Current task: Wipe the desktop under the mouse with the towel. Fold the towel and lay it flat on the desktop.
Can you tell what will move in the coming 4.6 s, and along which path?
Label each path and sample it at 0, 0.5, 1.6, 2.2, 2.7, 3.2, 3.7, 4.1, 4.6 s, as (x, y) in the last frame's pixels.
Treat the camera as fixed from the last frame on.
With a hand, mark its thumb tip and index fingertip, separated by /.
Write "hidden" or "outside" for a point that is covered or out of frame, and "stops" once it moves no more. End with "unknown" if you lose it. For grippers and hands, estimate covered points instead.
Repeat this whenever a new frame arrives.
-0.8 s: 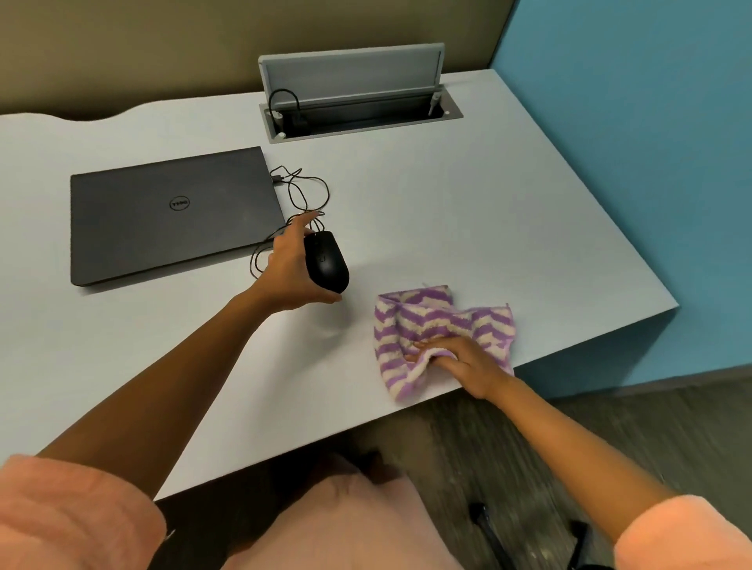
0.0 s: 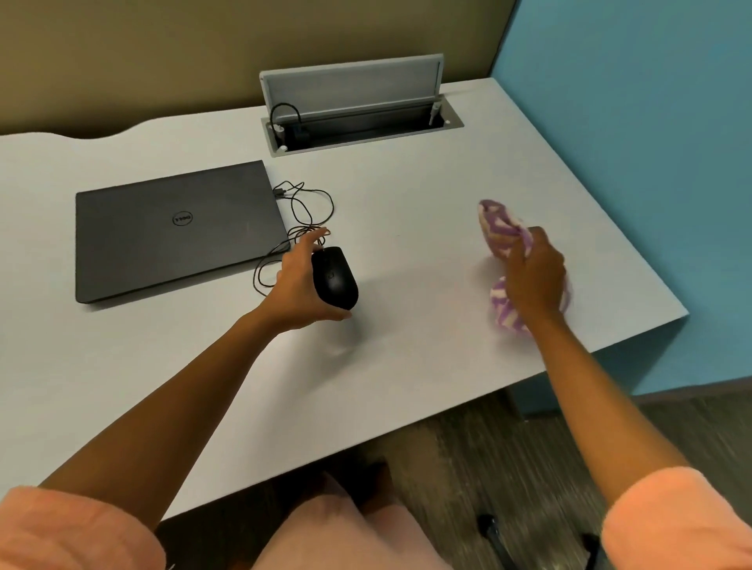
black wired mouse: (334, 277) (317, 266) (406, 291) stops
purple and white zigzag towel: (517, 264) (414, 257) (568, 268) (542, 217) (477, 240) (501, 219) (488, 226) (489, 217) (486, 216)
left hand: (353, 316)/(327, 232) (336, 303)/(309, 222) (419, 322)/(400, 249) (463, 274)/(423, 223) (480, 184)/(477, 186) (465, 165)/(481, 172) (461, 177)/(468, 182) (461, 182)/(451, 172) (489, 234)/(466, 201)
right hand: (512, 240)/(508, 239) (376, 256)/(371, 247) (572, 233)/(556, 242) (568, 186)/(553, 189) (485, 243)/(477, 212) (537, 226)/(514, 227) (516, 220)/(518, 236) (520, 225)/(537, 213) (487, 236)/(509, 216)

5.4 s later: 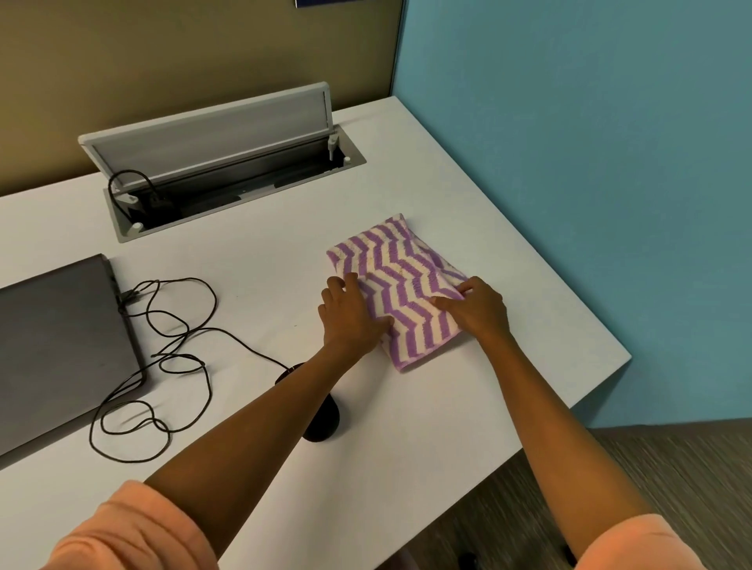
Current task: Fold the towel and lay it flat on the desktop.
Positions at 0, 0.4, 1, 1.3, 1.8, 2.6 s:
left hand: (398, 308)/(354, 272) (388, 283)/(348, 270) (375, 277)/(357, 281) (377, 275)/(366, 279) (386, 284)/(366, 281) (397, 318)/(358, 255)
right hand: (435, 291)/(458, 288) (443, 256)/(450, 252) (444, 279)/(465, 289) (439, 276)/(451, 282) (444, 278)/(457, 290) (404, 307)/(427, 272)

